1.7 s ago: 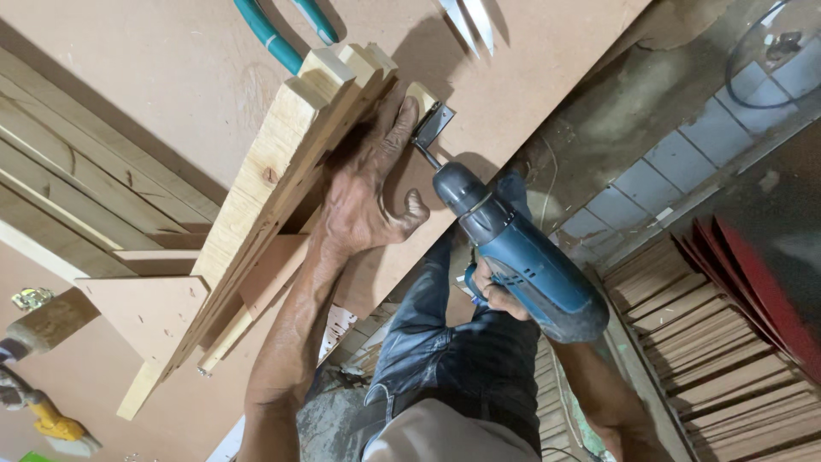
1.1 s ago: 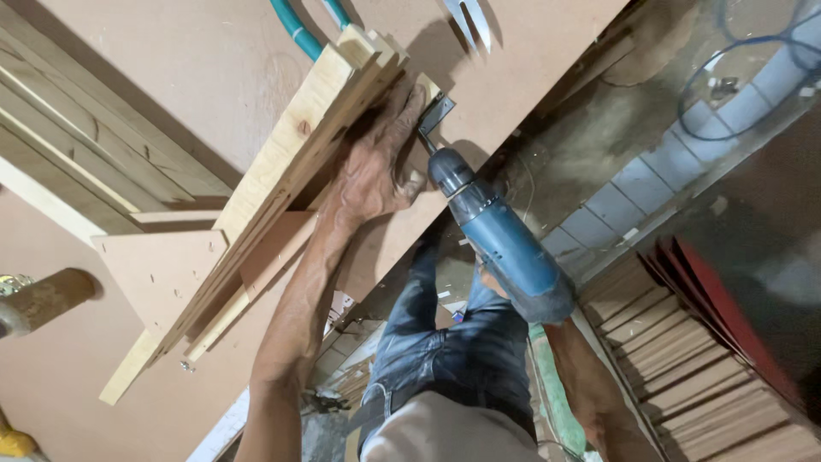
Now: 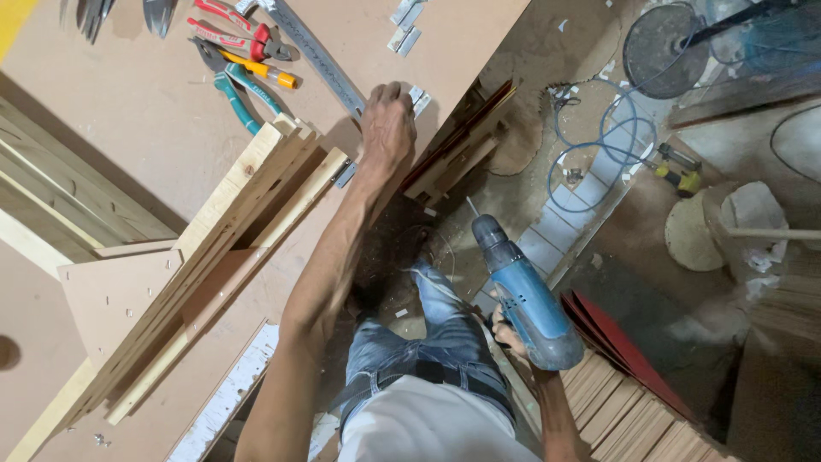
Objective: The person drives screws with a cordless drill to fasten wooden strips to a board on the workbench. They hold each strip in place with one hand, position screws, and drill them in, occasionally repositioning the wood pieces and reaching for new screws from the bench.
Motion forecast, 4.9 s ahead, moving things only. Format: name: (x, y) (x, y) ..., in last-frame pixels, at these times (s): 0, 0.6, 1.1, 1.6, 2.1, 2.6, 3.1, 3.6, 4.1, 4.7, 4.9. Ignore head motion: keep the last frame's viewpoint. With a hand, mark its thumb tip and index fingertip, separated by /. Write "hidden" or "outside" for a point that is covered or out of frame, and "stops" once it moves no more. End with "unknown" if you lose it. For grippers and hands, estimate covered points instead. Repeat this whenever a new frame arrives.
blue cordless drill: (526, 298) (528, 292) (538, 270) (435, 322) (368, 378) (380, 346) (394, 322) (361, 369) outside outside outside
small metal hinge: (417, 100) (427, 124) (347, 242) (158, 411) (167, 431) (143, 408) stops
small silver screw: hidden hidden hidden hidden hidden hidden hidden (141, 406) (152, 422) (146, 458) outside
left hand: (400, 108)/(406, 100) (421, 146)/(416, 126) (366, 252)/(361, 240) (212, 393)/(195, 384) (219, 402)/(207, 400) (179, 366)/(207, 362) (174, 371)/(157, 385) (150, 406)/(134, 411) (151, 428)/(151, 423) (137, 459)/(147, 450) outside/(156, 454)
right hand: (494, 328)/(496, 297) (498, 325)/(495, 291) (507, 311)/(508, 274) (419, 377)/(411, 337) (362, 415)/(355, 379) (383, 396)/(360, 356) (397, 373)/(374, 334) (363, 416)/(348, 381) outside outside outside

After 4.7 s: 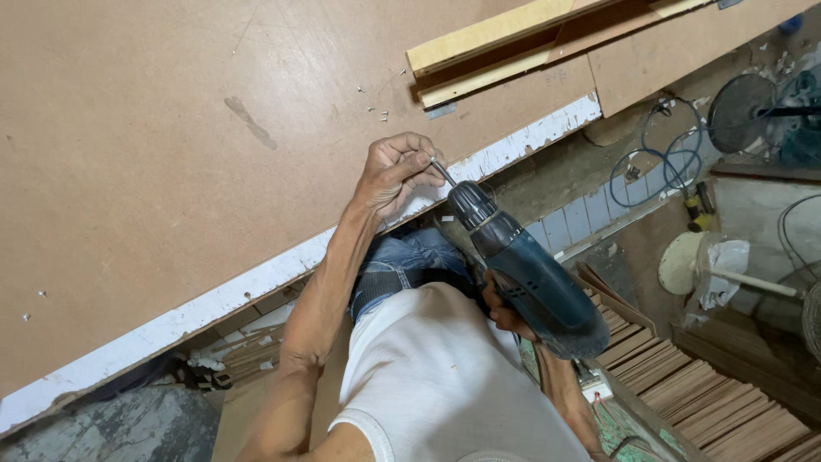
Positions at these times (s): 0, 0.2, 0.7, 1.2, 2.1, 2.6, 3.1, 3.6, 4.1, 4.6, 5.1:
blue cordless drill: (529, 273) (529, 280) (543, 295) (560, 293) (557, 272) (491, 226) (470, 217) (464, 218) (465, 216) (461, 225) (463, 224)
small silver screw: (431, 159) (439, 166) (459, 178) (481, 184) (488, 169) (436, 121) (429, 110) (423, 110) (423, 109) (417, 115) (419, 120)
left hand: (427, 155)/(432, 153) (437, 163)/(441, 161) (447, 175)/(454, 150) (426, 102)/(415, 83) (421, 105)/(417, 89) (427, 113)/(426, 90) (423, 111)/(424, 89) (416, 111)/(422, 91) (415, 109)/(421, 90) (419, 112)/(424, 92) (421, 115)/(428, 93)
right hand: (518, 298)/(494, 272) (521, 299)/(493, 276) (550, 291)/(521, 296) (526, 327)/(525, 291) (520, 306)/(522, 271) (460, 254)/(460, 221) (437, 243)/(438, 214) (432, 243)/(429, 217) (433, 240)/(430, 212) (447, 222)/(444, 223) (468, 212)/(469, 223)

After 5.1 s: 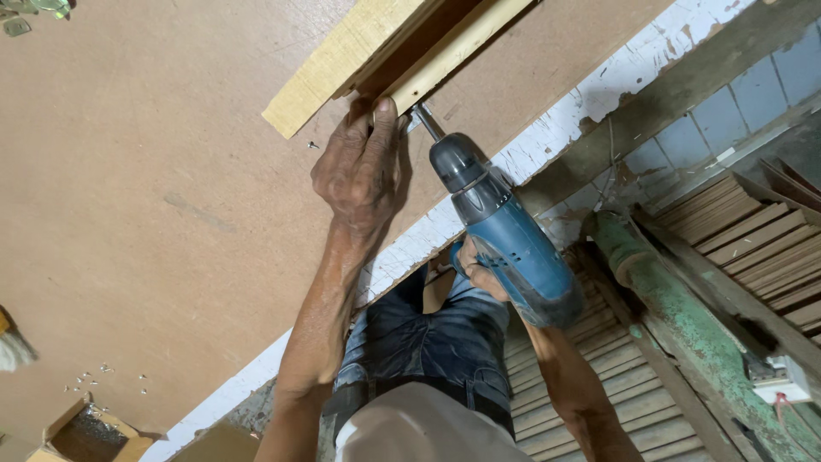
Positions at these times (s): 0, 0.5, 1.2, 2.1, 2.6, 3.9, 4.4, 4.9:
blue cordless drill: (508, 239) (525, 239) (597, 317) (572, 346) (573, 350) (553, 339) (531, 289) (507, 251)
small silver screw: hidden hidden hidden (418, 228) (425, 233) (423, 213) (414, 172) (405, 126)
left hand: (401, 118)/(388, 95) (412, 116)/(392, 89) (330, 129)/(326, 127) (405, 226)/(417, 217) (414, 237)/(429, 226) (416, 213)/(424, 206) (406, 171)/(417, 174) (399, 141)/(371, 96)
right hand: (513, 222)/(518, 233) (536, 243)/(514, 229) (590, 337)/(570, 322) (576, 351)/(552, 345) (576, 351)/(551, 349) (554, 324)/(532, 340) (496, 335)/(485, 293) (466, 299)/(455, 259)

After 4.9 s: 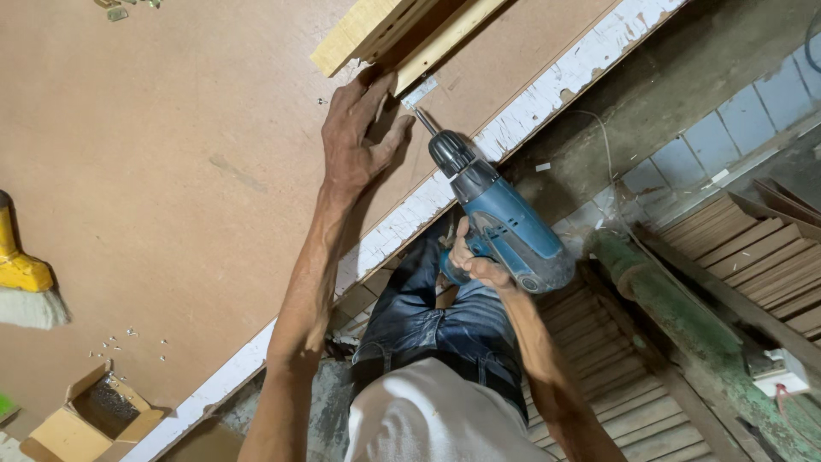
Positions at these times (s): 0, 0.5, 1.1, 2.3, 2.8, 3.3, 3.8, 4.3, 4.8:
blue cordless drill: (504, 221) (492, 213) (489, 213) (487, 227) (564, 234) (798, 154) outside outside outside
stack of wooden T-frames: (372, 28) (372, 28) (372, 28) (372, 28) (372, 28) outside outside outside hidden
left hand: (410, 120)/(388, 78) (411, 119)/(390, 78) (384, 117)/(384, 82) (381, 111)/(395, 88) (422, 107)/(412, 75) outside outside outside unknown
right hand: (467, 265)/(457, 230) (454, 257)/(450, 233) (453, 256)/(448, 225) (453, 252)/(455, 226) (514, 265)/(515, 231) (715, 205)/(727, 157) outside outside outside

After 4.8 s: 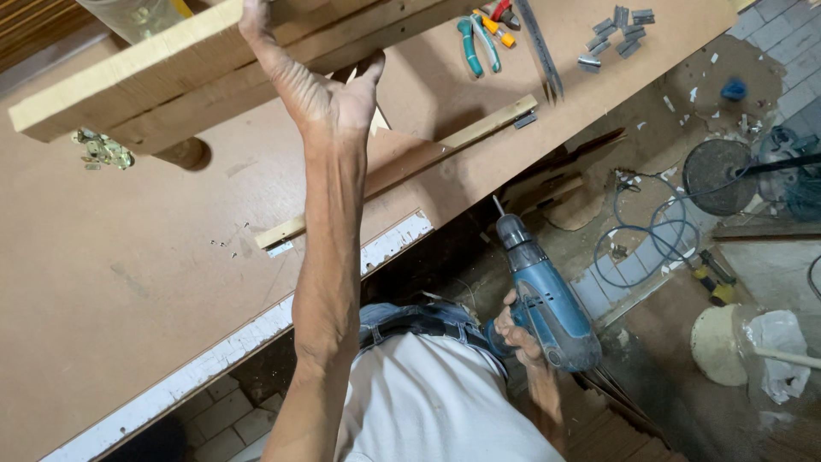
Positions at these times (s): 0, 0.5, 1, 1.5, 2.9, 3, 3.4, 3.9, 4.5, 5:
blue cordless drill: (544, 295) (536, 299) (533, 337) (573, 363) (577, 288) (571, 285) (581, 314) (684, 309) (659, 261) (658, 258)
stack of wooden T-frames: (308, 32) (293, 38) (274, 50) (370, 103) (385, 133) stops
small metal hinge: hidden hidden hidden hidden hidden hidden hidden (581, 69) (510, 134) (515, 116)
left hand: (259, 27)/outside (244, 29)/(273, 15) (243, 36)/(286, 25) (296, 142)/(308, 136) (325, 254)/(327, 251) (325, 261)/(328, 258) (530, 151)/(536, 142) (567, 56)/(572, 51) (493, 143)/(498, 135) (498, 123)/(494, 107)
right hand: (506, 327)/(511, 293) (493, 333)/(502, 297) (510, 382)/(504, 349) (532, 434)/(529, 395) (540, 341)/(530, 307) (531, 335)/(524, 301) (533, 344)/(548, 307) (641, 327)/(650, 300) (616, 287)/(620, 258) (619, 288)/(617, 261)

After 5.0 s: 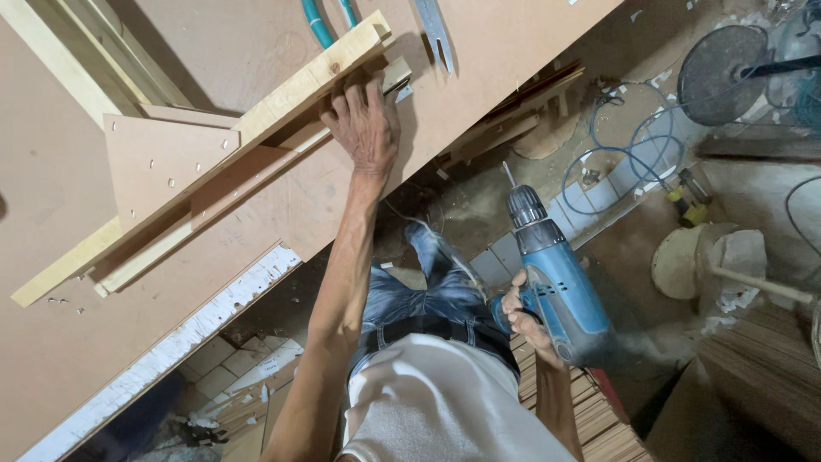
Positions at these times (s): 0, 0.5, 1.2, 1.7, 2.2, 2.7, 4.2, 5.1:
blue cordless drill: (559, 280) (568, 272) (463, 247) (396, 297) (405, 284) (373, 317) (386, 351) (486, 349)
small silver screw: hidden hidden hidden hidden hidden (169, 309) (252, 273) (428, 207)
left hand: (390, 95)/(379, 75) (408, 82)/(382, 67) (119, 300)/(98, 293) (131, 270)/(113, 249) (141, 283)/(131, 282) (166, 315)/(170, 305) (241, 272)/(255, 266) (349, 98)/(402, 49)
right hand: (511, 316)/(518, 277) (522, 310)/(527, 272) (445, 301)/(434, 266) (382, 348)/(377, 310) (385, 332)/(380, 300) (365, 362)/(352, 318) (367, 399)/(361, 374) (437, 370)/(445, 347)

